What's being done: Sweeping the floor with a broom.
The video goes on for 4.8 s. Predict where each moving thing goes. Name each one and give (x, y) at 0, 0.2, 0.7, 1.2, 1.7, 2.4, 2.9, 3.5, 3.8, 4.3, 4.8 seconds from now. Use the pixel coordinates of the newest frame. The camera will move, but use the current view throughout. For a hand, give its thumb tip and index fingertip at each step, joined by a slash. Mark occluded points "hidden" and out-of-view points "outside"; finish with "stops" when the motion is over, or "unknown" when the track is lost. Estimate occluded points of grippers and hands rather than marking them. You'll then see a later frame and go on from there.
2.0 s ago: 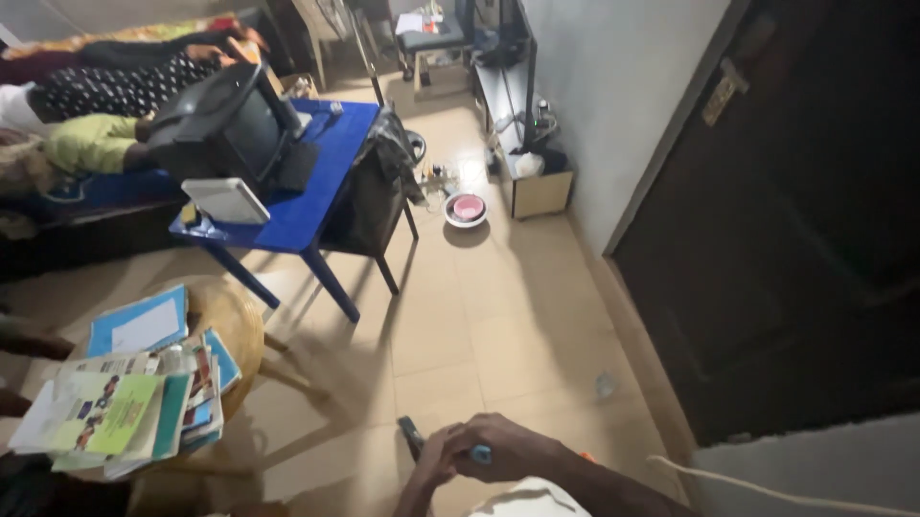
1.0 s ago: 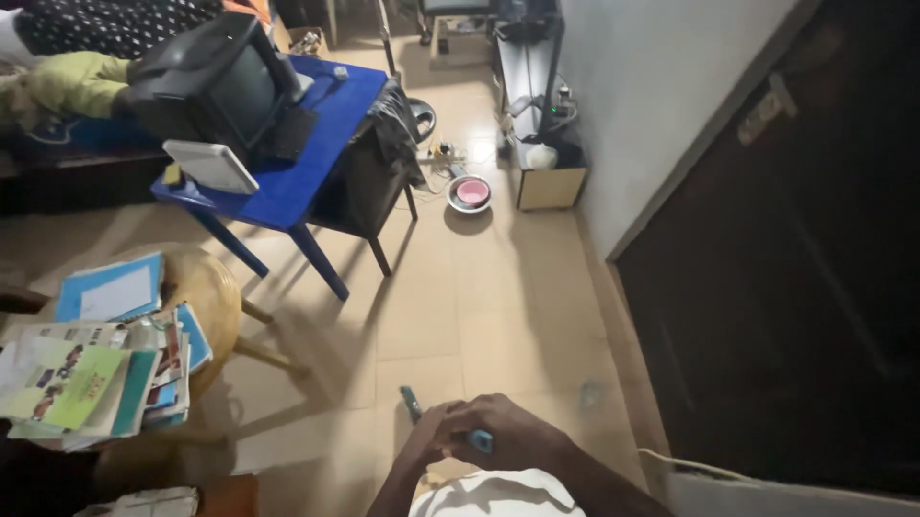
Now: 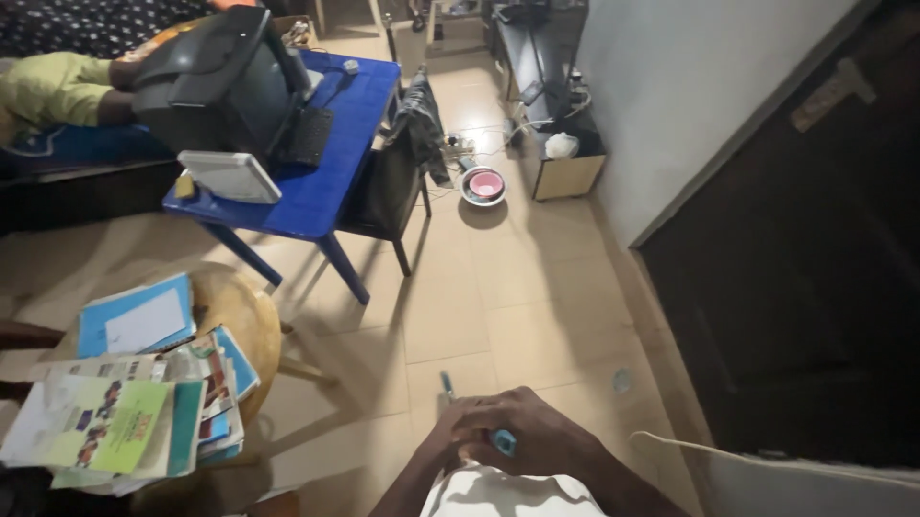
broom with blue head and handle tip: (448, 389) (426, 395) (469, 373) (521, 358) (540, 323) (527, 318) (545, 263) (425, 271) (485, 251) (549, 245) (534, 243)
left hand: (504, 422)/(506, 413) (490, 421)/(490, 406) (523, 403)/(523, 380) (560, 398)/(562, 392) (590, 366)/(580, 358) (577, 346)/(570, 341) (572, 315)/(572, 310) (487, 304)/(482, 297) (528, 301)/(524, 295) (567, 303)/(568, 293) (574, 281)/(568, 271)
right hand: (467, 453)/(458, 435) (471, 433)/(459, 425) (509, 418)/(502, 410) (563, 407)/(553, 396) (613, 364)/(603, 357) (619, 325)/(612, 321) (559, 305)/(550, 300) (481, 260)/(474, 257) (511, 275)/(499, 272) (577, 261)/(567, 258) (608, 239)/(599, 236)

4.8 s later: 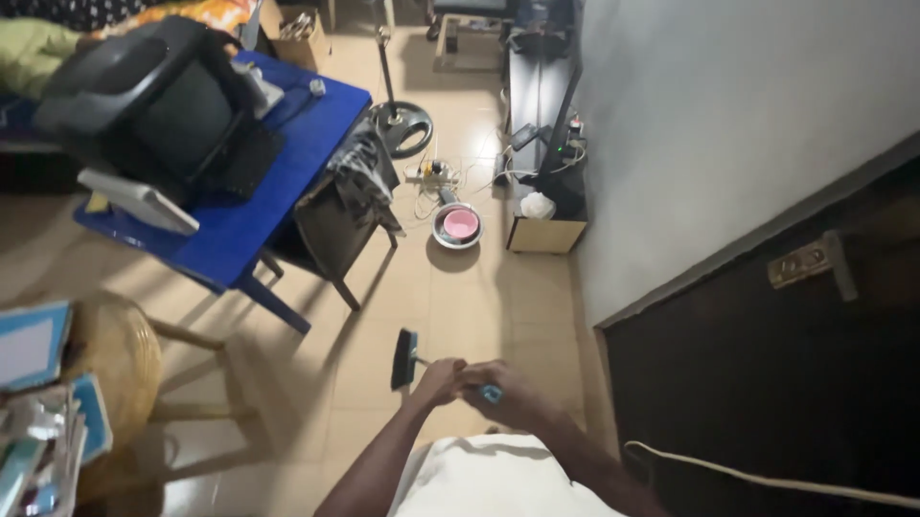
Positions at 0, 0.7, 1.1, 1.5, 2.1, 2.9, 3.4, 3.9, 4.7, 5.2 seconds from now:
broom with blue head and handle tip: (414, 359) (447, 354) (405, 327) (463, 320) (322, 348) (367, 338) (336, 372) (378, 428) (369, 464) (352, 459)
left hand: (467, 389)/(464, 376) (491, 394)/(493, 377) (463, 362)/(462, 349) (477, 353)/(485, 348) (400, 373)/(406, 365) (425, 388)/(432, 370) (419, 410)/(420, 394) (444, 474)/(446, 453) (439, 487)/(435, 470) (412, 487)/(414, 468)
right hand: (461, 399)/(455, 392) (475, 398)/(469, 387) (442, 367)/(437, 356) (409, 356)/(406, 339) (347, 356)/(349, 351) (354, 387)/(346, 377) (382, 424)/(379, 414) outside/(389, 509) outside outside

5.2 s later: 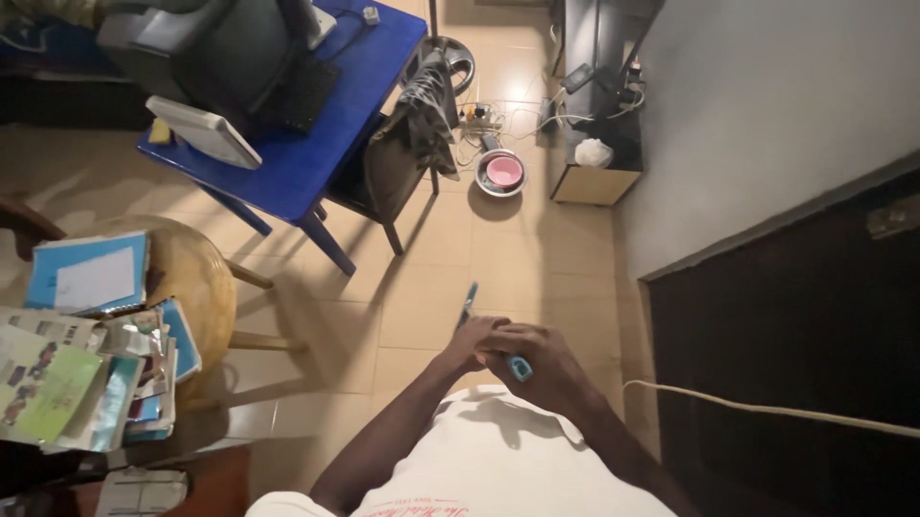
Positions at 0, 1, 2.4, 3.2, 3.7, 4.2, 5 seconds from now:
broom with blue head and handle tip: (469, 309) (456, 312) (454, 338) (484, 362) (402, 402) (468, 373) (395, 368)
left hand: (507, 351)/(508, 337) (487, 370)/(491, 360) (508, 385)/(505, 372) (506, 395)/(508, 382) (462, 411)/(460, 399) (481, 421)/(486, 412) (462, 415)/(465, 396)
right hand: (483, 356)/(480, 349) (425, 403)/(421, 392) (502, 434)/(496, 423) (474, 429)/(480, 416) (416, 455)/(418, 442) (415, 470)/(416, 456) (412, 441)/(413, 433)

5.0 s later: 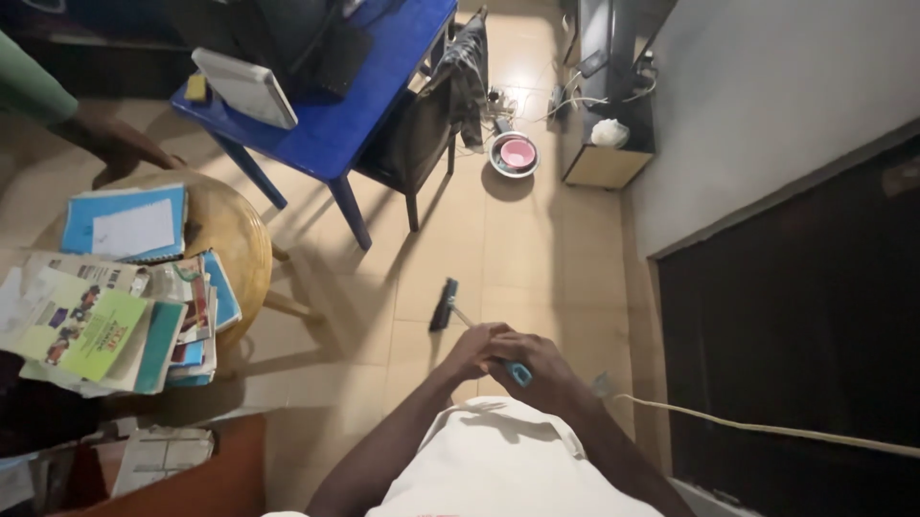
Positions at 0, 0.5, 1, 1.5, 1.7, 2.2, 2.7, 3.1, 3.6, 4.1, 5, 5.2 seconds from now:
broom with blue head and handle tip: (451, 306) (508, 299) (496, 323) (522, 325) (512, 332) (537, 331) (524, 334) (472, 336) (489, 338) (435, 353) (430, 367) (413, 371)
left hand: (511, 357)/(512, 340) (533, 352)/(537, 345) (533, 371)/(534, 352) (546, 379)/(546, 360) (542, 379)/(545, 358) (548, 386)/(551, 366) (539, 391)/(537, 370) (511, 384)/(512, 365) (499, 388)/(504, 373) (469, 400)/(472, 387) (469, 423)/(474, 399) (468, 421)/(471, 405)
right hand: (482, 365)/(482, 357) (495, 379)/(491, 370) (508, 387)/(506, 382) (519, 389)/(516, 378) (522, 393)/(519, 380) (526, 414)/(521, 404) (519, 422)/(520, 415) (493, 413)/(489, 406) (457, 420)/(451, 418) (419, 444)/(417, 436) (413, 458)/(406, 448) (408, 468)/(402, 455)

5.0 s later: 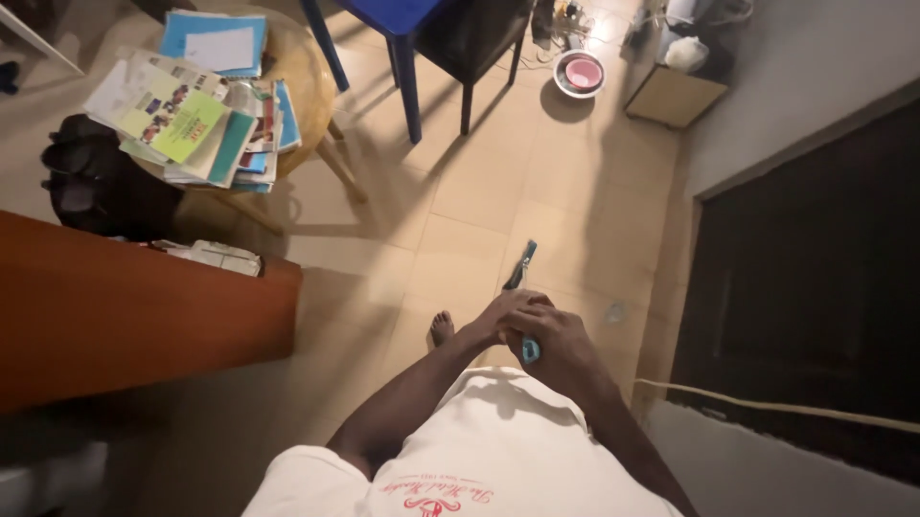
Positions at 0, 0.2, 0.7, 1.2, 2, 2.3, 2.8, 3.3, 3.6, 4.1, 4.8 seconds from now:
broom with blue head and handle tip: (522, 269) (510, 266) (488, 292) (517, 298) (506, 307) (497, 303) (403, 336) (464, 316) (461, 318) (423, 330) (435, 345)
left hand: (541, 333)/(548, 313) (546, 328)/(548, 315) (526, 354)/(534, 332) (535, 352)/(540, 327) (512, 354)/(520, 344) (506, 361)/(509, 354) (478, 371)/(481, 359) (503, 376)/(519, 356) (510, 374)/(523, 354) (502, 380)/(504, 362) (502, 384)/(512, 370)
right hand: (507, 337)/(502, 327) (506, 341)/(502, 328) (505, 358)/(498, 348) (495, 352)/(492, 339) (474, 369)/(465, 359) (461, 370)/(456, 353) (448, 373)/(447, 363) (459, 385)/(455, 367) (463, 391)/(458, 370) (484, 406)/(476, 392) (459, 406)/(455, 388)

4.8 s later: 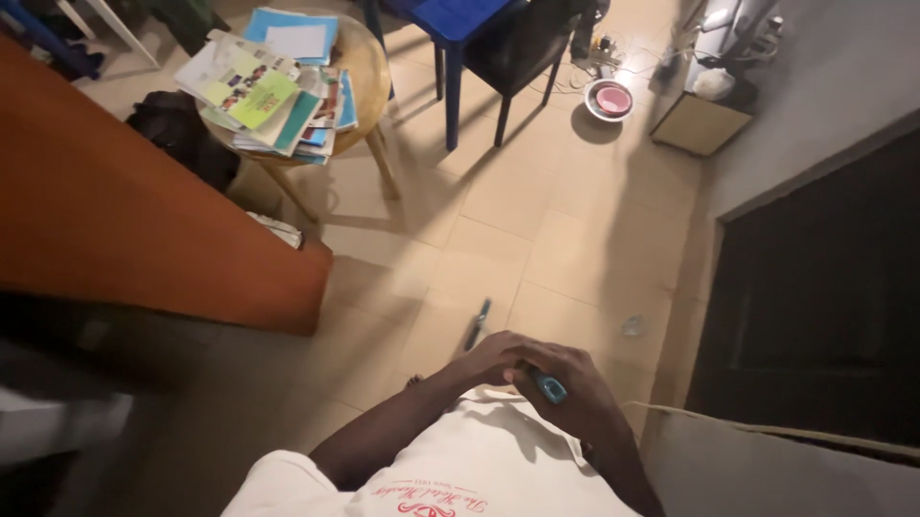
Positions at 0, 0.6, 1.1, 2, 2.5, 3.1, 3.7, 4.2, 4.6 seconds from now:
broom with blue head and handle tip: (479, 325) (436, 330) (426, 302) (447, 327) (431, 356) (478, 340) (398, 375) (397, 371) (391, 393)
left hand: (534, 370)/(544, 359) (502, 373)/(511, 353) (480, 368)/(485, 351) (496, 385)/(502, 369) (499, 396)/(504, 371) (523, 391)/(527, 372) (472, 420)/(475, 391) (461, 416)/(461, 401) (466, 431)/(463, 411)
right hand: (510, 373)/(507, 357) (467, 377)/(460, 365) (416, 372)/(407, 350) (438, 405)/(426, 392) (485, 415)/(469, 406) (478, 412)/(464, 400) (417, 442)/(409, 428) (384, 452)/(379, 432) (434, 452)/(433, 441)

